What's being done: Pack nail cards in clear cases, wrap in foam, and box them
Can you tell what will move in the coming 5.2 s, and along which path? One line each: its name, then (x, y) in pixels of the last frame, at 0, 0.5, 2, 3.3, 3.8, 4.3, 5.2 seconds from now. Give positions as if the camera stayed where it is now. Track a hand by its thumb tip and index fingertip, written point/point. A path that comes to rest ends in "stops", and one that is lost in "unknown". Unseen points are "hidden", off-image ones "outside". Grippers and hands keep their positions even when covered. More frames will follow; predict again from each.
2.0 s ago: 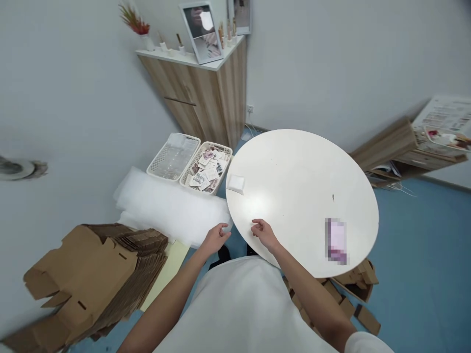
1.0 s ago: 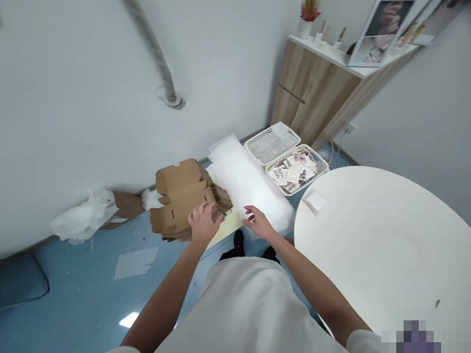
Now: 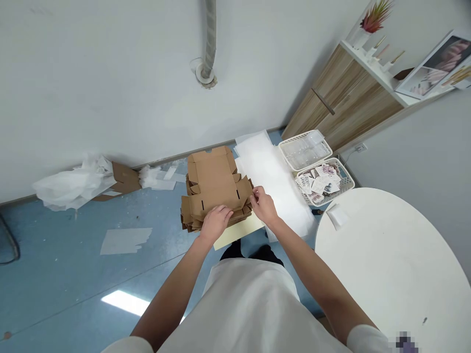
brown cardboard mailer box: (216, 186) (219, 182) (315, 198) (376, 307) (377, 297) (376, 293) (375, 289)
left hand: (232, 212)/(233, 213) (224, 208)/(227, 208) (267, 200)/(264, 189) (350, 288)/(354, 270) (338, 294)/(343, 291) (338, 282)/(339, 287) (341, 287)/(369, 277)
right hand: (254, 196)/(253, 193) (247, 199)/(256, 180) (349, 233)/(353, 224) (372, 344)/(380, 341) (382, 323)/(386, 314) (377, 313)/(383, 300) (378, 318)/(383, 297)

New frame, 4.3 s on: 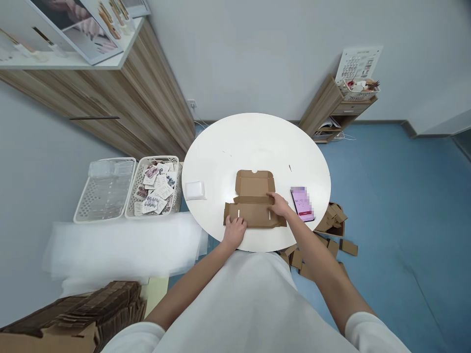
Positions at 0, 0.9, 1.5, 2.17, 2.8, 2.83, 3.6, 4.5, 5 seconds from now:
brown cardboard mailer box: (255, 203) (253, 201) (252, 200) (248, 207) (245, 208) (245, 209) (248, 204) (253, 203) (254, 203)
left hand: (240, 229)/(247, 226) (246, 226)/(247, 198) (244, 228)/(237, 200) (233, 219)/(231, 212) (230, 218)/(230, 218) (230, 218)/(230, 218) (244, 234)/(238, 202) (251, 231)/(240, 201) (251, 229)/(240, 201)
right hand: (270, 207)/(267, 195) (274, 208)/(264, 194) (260, 224)/(255, 199) (255, 231)/(253, 205) (252, 239)/(250, 208) (252, 239)/(250, 209) (255, 234)/(252, 206) (273, 217)/(268, 207) (277, 214)/(278, 204)

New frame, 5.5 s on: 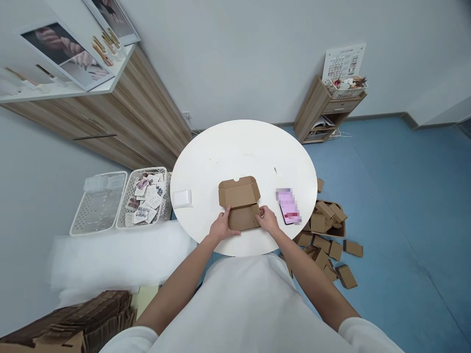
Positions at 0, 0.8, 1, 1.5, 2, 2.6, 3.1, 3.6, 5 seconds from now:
left hand: (240, 234)/(229, 206) (230, 233)/(227, 218) (231, 232)/(228, 218) (233, 229)/(231, 219) (235, 231)/(232, 219) (236, 230)/(231, 220) (235, 230)/(230, 221) (236, 232)/(231, 224) (181, 205)/(176, 197)
right hand: (259, 217)/(259, 211) (261, 217)/(261, 212) (261, 217)/(261, 212) (264, 217)/(264, 211) (264, 217)/(265, 212) (265, 216)/(265, 212) (261, 214)/(264, 208) (268, 223)/(267, 217) (186, 204)/(191, 199)

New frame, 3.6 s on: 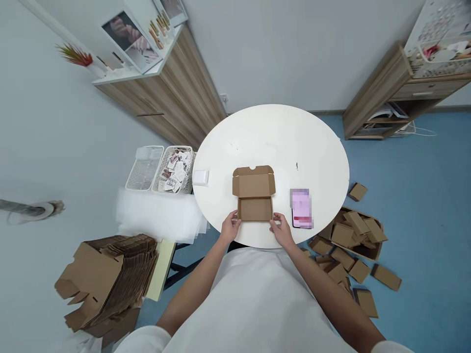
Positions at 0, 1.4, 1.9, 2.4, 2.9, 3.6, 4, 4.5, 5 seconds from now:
white foam-wrapped case: (200, 176) (200, 178) (215, 196) (250, 205) (254, 202) stops
left hand: (240, 220)/(238, 211) (200, 184)/(197, 176) (211, 199)/(214, 191) (243, 209)/(243, 199) (250, 209)/(248, 198) (237, 198)/(232, 191) (237, 187)/(236, 183) (238, 194)/(237, 190) (236, 204)/(241, 191)
right hand: (273, 221)/(275, 215) (203, 184)/(208, 180) (220, 202)/(225, 201) (256, 212)/(259, 209) (263, 209)/(263, 202) (273, 198)/(273, 194) (270, 179)/(267, 181) (274, 198)/(272, 183) (280, 209)/(274, 191)

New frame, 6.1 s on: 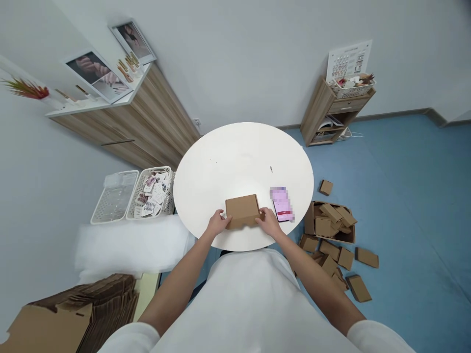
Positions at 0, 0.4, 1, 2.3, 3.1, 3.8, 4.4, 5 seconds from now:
left hand: (230, 216)/(224, 212) (227, 220)/(224, 214) (227, 221)/(226, 214) (228, 209)/(225, 201) (222, 206)/(224, 202) (226, 210)/(225, 206) (228, 222)/(222, 218) (226, 220)/(222, 211)
right hand: (257, 220)/(258, 212) (259, 222)/(260, 212) (258, 219)/(257, 213) (257, 201)/(253, 197) (256, 202)/(255, 195) (258, 206)/(256, 199) (256, 223)/(256, 214) (249, 221)/(253, 214)

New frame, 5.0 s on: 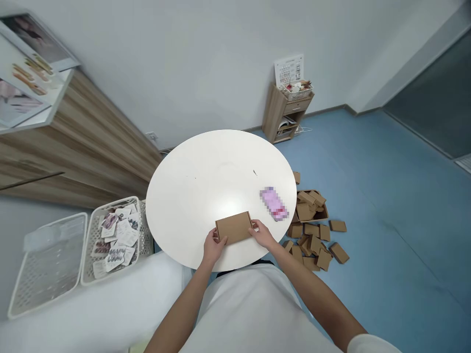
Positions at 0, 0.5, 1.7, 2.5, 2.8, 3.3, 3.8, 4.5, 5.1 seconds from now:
brown cardboard mailer box: (234, 227) (250, 244) hidden hidden hidden hidden hidden hidden hidden
left hand: (227, 236)/(219, 228) (238, 248)/(234, 232) (332, 227)/(320, 214) (237, 261)/(232, 248) (216, 267)/(211, 253) (207, 256)/(203, 249) (161, 285)/(159, 280) (124, 250)/(121, 244) (130, 246)/(126, 238)
right hand: (251, 229)/(251, 221) (263, 263)/(270, 250) (363, 251)/(366, 242) (276, 251)/(273, 240) (250, 251)/(247, 238) (235, 235)/(228, 231) (194, 244)/(188, 242) (134, 245)/(129, 239) (136, 240)/(133, 230)

